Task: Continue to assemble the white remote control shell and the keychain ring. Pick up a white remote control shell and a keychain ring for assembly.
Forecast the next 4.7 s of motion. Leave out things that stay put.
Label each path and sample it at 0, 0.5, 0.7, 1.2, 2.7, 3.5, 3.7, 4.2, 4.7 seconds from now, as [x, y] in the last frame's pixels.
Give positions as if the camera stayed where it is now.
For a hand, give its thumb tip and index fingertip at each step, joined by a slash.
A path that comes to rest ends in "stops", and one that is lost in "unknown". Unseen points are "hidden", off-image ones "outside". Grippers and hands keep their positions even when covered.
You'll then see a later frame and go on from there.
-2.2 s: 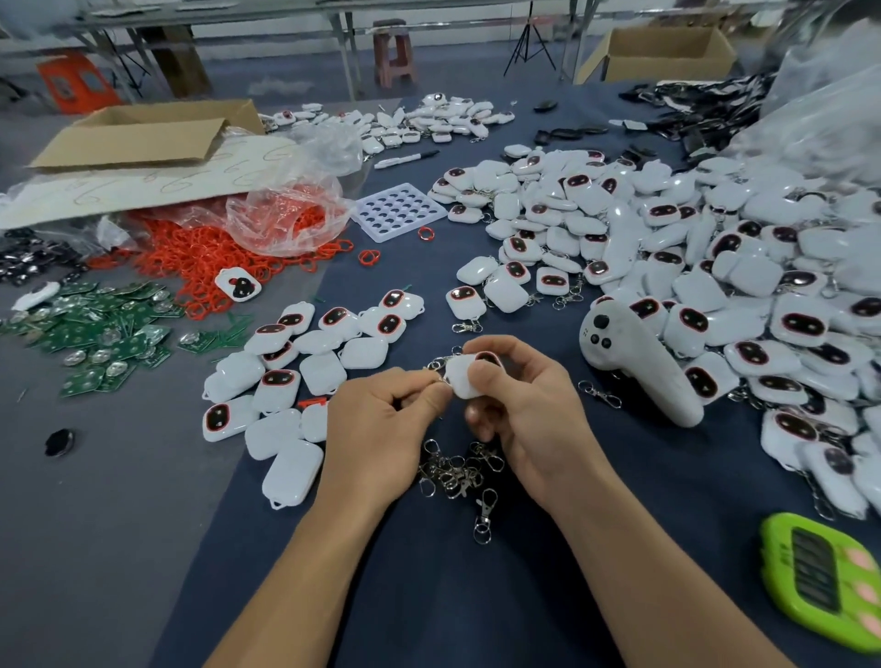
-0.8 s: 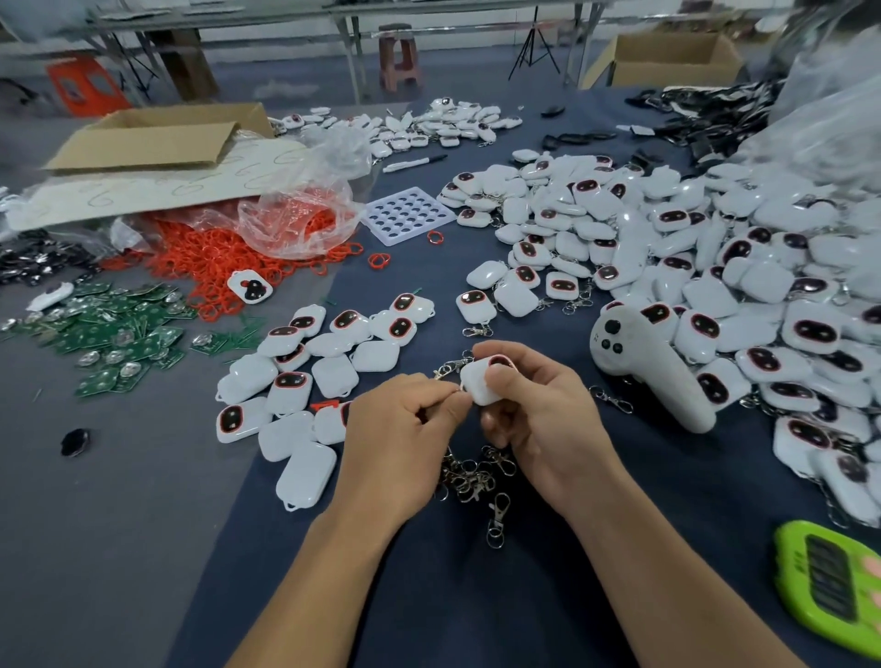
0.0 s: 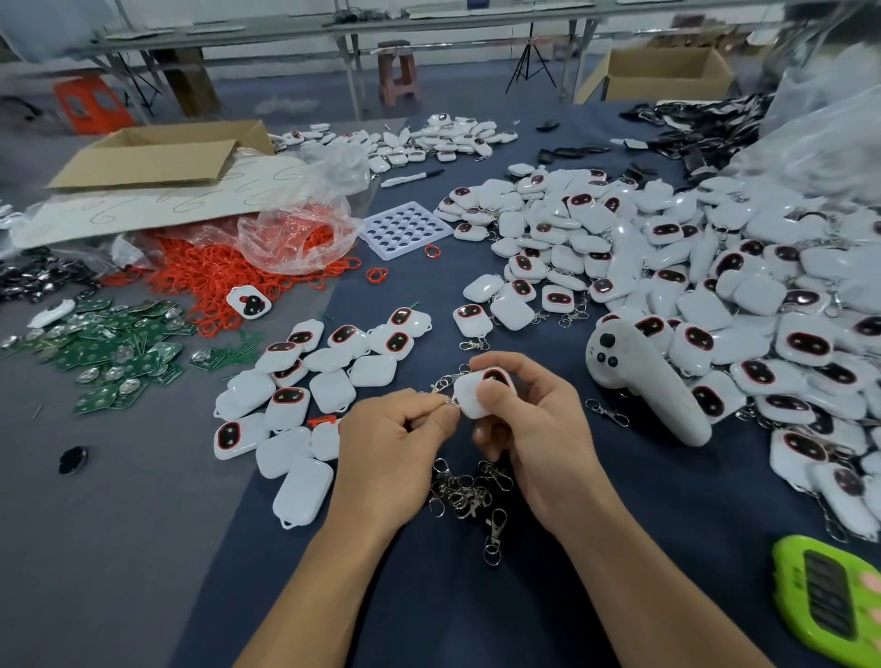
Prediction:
white remote shell: [328, 439] [328, 439] [328, 439] [328, 439] [372, 419] [404, 415] [438, 413] [503, 381] [490, 420]
metal keychain ring with clasp: hidden hidden hidden hidden hidden hidden hidden [454, 484] [439, 419]
left hand: [454, 408]/[441, 433] [459, 406]/[468, 416] [456, 407]/[444, 436] [448, 410]/[449, 406] [371, 436]/[385, 364] [387, 451]/[419, 351] [407, 431]/[434, 361] [433, 471]/[459, 468] [425, 420]/[441, 404]
right hand: [477, 392]/[468, 373] [482, 388]/[470, 369] [479, 388]/[467, 370] [479, 390]/[468, 373] [454, 423]/[435, 417] [431, 449]/[421, 407] [435, 430]/[440, 402] [486, 393]/[488, 381] [449, 430]/[436, 414]

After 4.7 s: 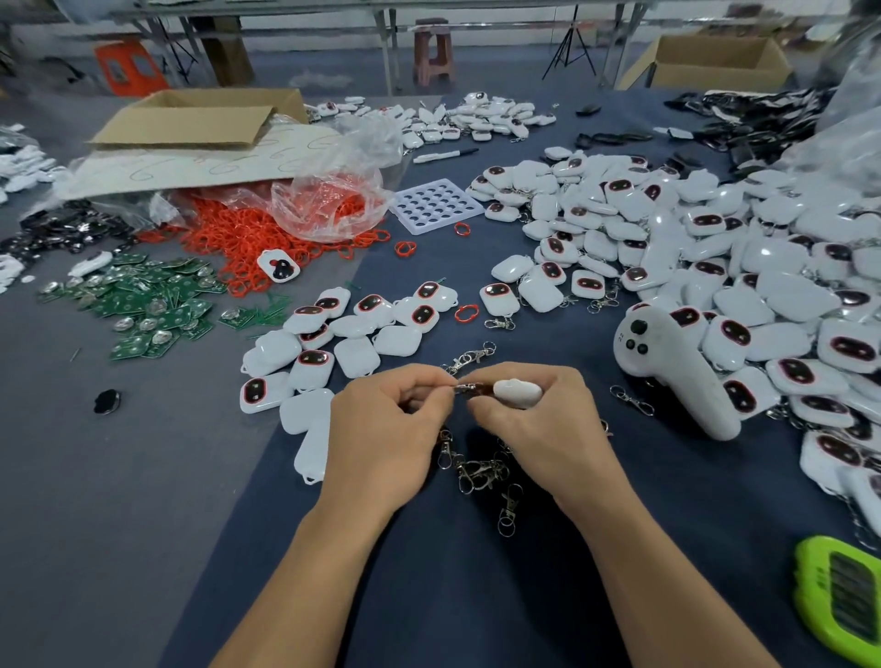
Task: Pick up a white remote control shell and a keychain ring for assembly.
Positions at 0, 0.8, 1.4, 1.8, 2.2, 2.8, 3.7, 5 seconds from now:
white remote shell: [516, 393] [514, 393] [513, 396] [507, 328] [512, 345] [510, 384] [507, 390] [487, 396]
metal keychain ring with clasp: [463, 390] [471, 392] [465, 397] [449, 396] [440, 376] [461, 389] [415, 373] [455, 410]
left hand: [448, 391]/[466, 374] [461, 396]/[482, 367] [463, 400]/[477, 377] [437, 393]/[448, 380] [438, 385]/[449, 369] [452, 396]/[467, 379] [407, 383]/[414, 360] [449, 415]/[454, 423]
right hand: [471, 402]/[460, 384] [474, 400]/[465, 394] [472, 402]/[466, 400] [512, 330]/[499, 340] [488, 359]/[466, 357] [471, 387]/[458, 381] [489, 395]/[456, 387] [477, 389]/[486, 378]

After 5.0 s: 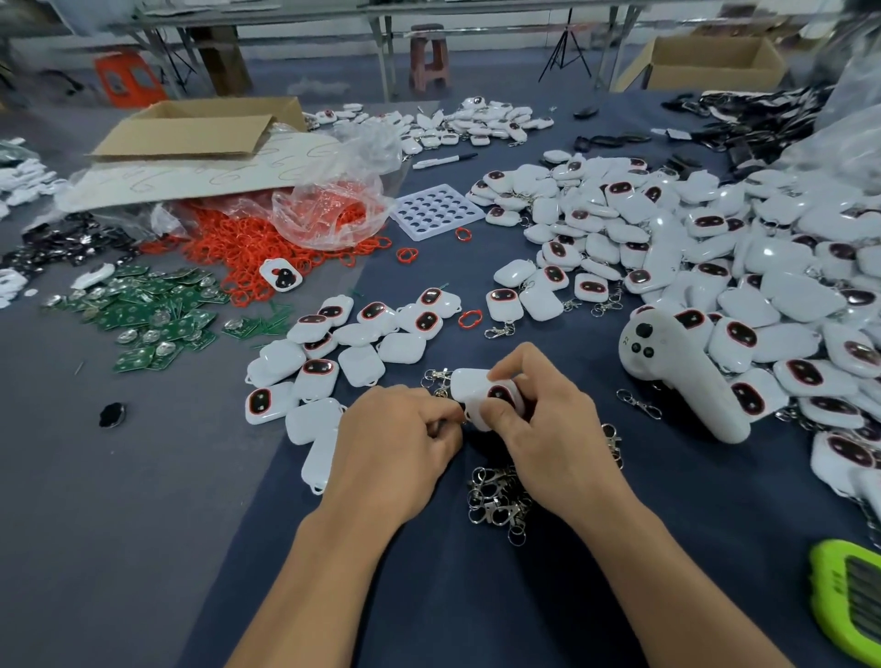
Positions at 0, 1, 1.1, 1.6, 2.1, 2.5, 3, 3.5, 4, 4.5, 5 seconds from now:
white remote shell: [494, 404] [512, 403] [511, 405] [507, 386] [506, 391] [507, 395] [504, 390] [508, 389] [507, 392] [509, 388] [514, 398]
metal keychain ring with clasp: [461, 417] [479, 409] [477, 411] [475, 392] [473, 403] [470, 403] [472, 413] [472, 410] [463, 406] [476, 402] [477, 411]
left hand: [455, 423]/[460, 431] [480, 418]/[485, 405] [478, 423]/[478, 414] [472, 396]/[484, 400] [472, 390]/[478, 379] [462, 404]/[467, 408] [469, 400]/[478, 404] [471, 398]/[477, 400] [461, 395]/[472, 389] [475, 405]/[483, 398] [467, 417]/[450, 448]
right hand: [483, 396]/[492, 385] [502, 396]/[506, 388] [501, 398]/[504, 388] [496, 382]/[501, 370] [493, 386]/[497, 371] [496, 390]/[503, 377] [496, 385]/[499, 371] [498, 385]/[500, 371] [490, 387]/[497, 372] [500, 382]/[499, 366] [496, 390]/[496, 373]

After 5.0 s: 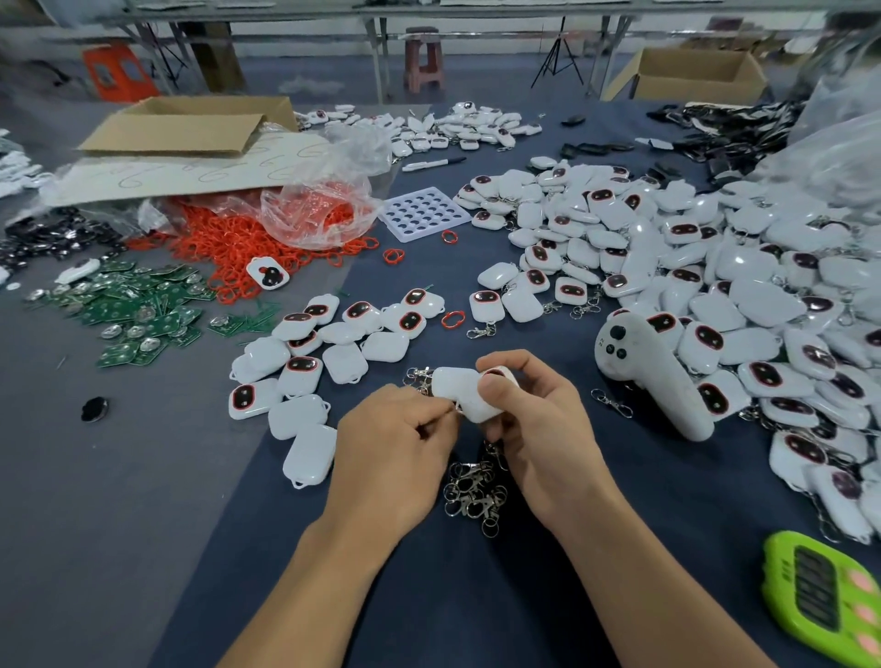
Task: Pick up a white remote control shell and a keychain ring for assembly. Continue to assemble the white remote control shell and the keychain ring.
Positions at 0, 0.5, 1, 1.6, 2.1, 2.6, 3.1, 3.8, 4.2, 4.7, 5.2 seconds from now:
white remote shell: [486, 394] [475, 382] [710, 280] stops
white remote shell: [450, 381] [450, 381] [450, 381] [487, 387] [488, 402] [523, 381] [555, 388] [515, 406] [516, 410] [508, 411] [516, 408]
metal keychain ring with clasp: [456, 408] [426, 388] hidden hidden hidden hidden hidden hidden hidden hidden hidden
metal keychain ring with clasp: [418, 377] [418, 377] [418, 377] [421, 393] [445, 393] [465, 394] [483, 365] stops
metal keychain ring with clasp: hidden hidden hidden hidden hidden hidden [508, 453] [459, 413] [458, 402] [450, 395] [460, 403]
left hand: [446, 413]/[428, 444] [424, 394]/[434, 376] [435, 411]/[446, 388] [414, 390]/[433, 378] [442, 396]/[452, 370] [440, 393]/[444, 374] [504, 441]/[509, 414] [448, 398]/[459, 391] [448, 399]/[463, 393] [437, 394]/[451, 390] [453, 409]/[461, 396]
right hand: [474, 388]/[474, 371] [475, 397]/[466, 364] [486, 397]/[486, 340] [499, 365]/[476, 363] [467, 423]/[473, 398] [472, 376]/[469, 361] [512, 389]/[503, 366] [461, 407]/[459, 404] [463, 405]/[460, 408] [452, 399]/[454, 395] [465, 395]/[460, 391]

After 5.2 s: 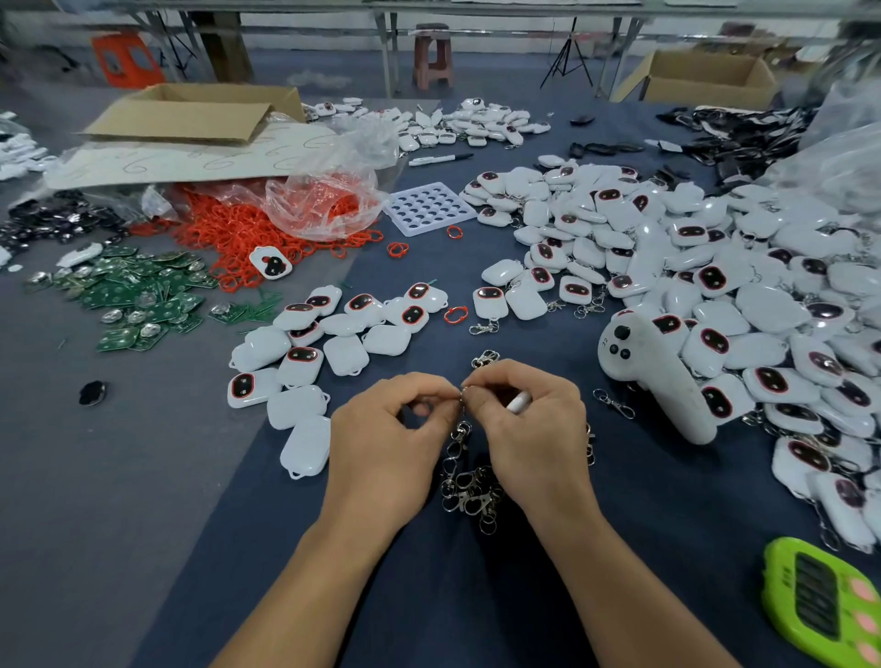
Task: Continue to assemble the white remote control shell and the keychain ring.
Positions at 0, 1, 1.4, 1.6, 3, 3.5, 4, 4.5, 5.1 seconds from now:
white remote shell: [519, 402] [513, 405] [505, 409] [514, 404] [479, 402] [474, 406] [481, 409] stops
metal keychain ring with clasp: [461, 398] [462, 417] [456, 425] [420, 394] [449, 411] [450, 418] [449, 413] stops
left hand: [454, 403]/[463, 390] [451, 420]/[472, 407] [447, 436]/[464, 422] [407, 400]/[411, 385] [442, 430]/[441, 427] [444, 435]/[441, 439] [448, 434]/[444, 437] [451, 433]/[451, 432] [450, 431]/[457, 429]
right hand: [466, 390]/[462, 385] [466, 404]/[458, 406] [462, 411]/[448, 413] [491, 408]/[459, 376] [460, 400]/[457, 380] [461, 409]/[446, 409] [463, 400]/[452, 400] stops

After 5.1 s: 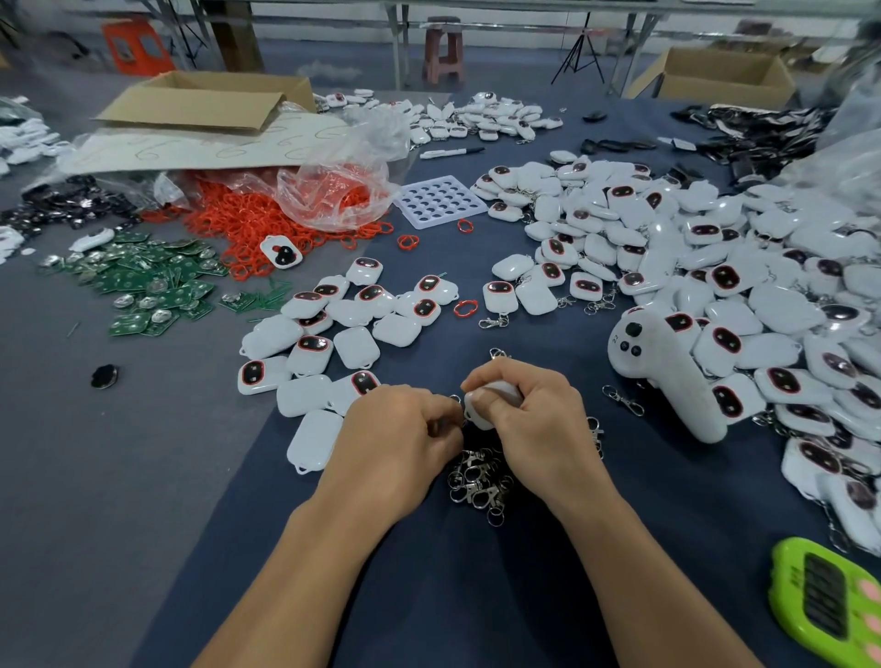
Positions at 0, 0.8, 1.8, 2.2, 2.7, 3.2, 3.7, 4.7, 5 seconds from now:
white remote shell: [491, 404] [488, 410] [497, 394] [496, 385] [495, 381] [494, 368] [491, 391] [497, 377] [488, 394]
metal keychain ring with clasp: [457, 404] [455, 402] [464, 405] [461, 395] [470, 404] [470, 384] [460, 404] [462, 386] [459, 410]
left hand: [458, 424]/[466, 422] [457, 426]/[450, 436] [462, 411]/[460, 412] [458, 394]/[468, 408] [459, 411]/[459, 432] [481, 387]/[491, 409] [453, 418]/[443, 450] [469, 389]/[469, 417] [450, 419]/[436, 453]
right hand: [474, 392]/[463, 393] [471, 401]/[458, 402] [484, 382]/[477, 380] [480, 374]/[474, 358] [492, 388]/[478, 350] [502, 353]/[485, 354] [484, 390]/[483, 370] [493, 376]/[490, 362] [481, 393]/[479, 372]

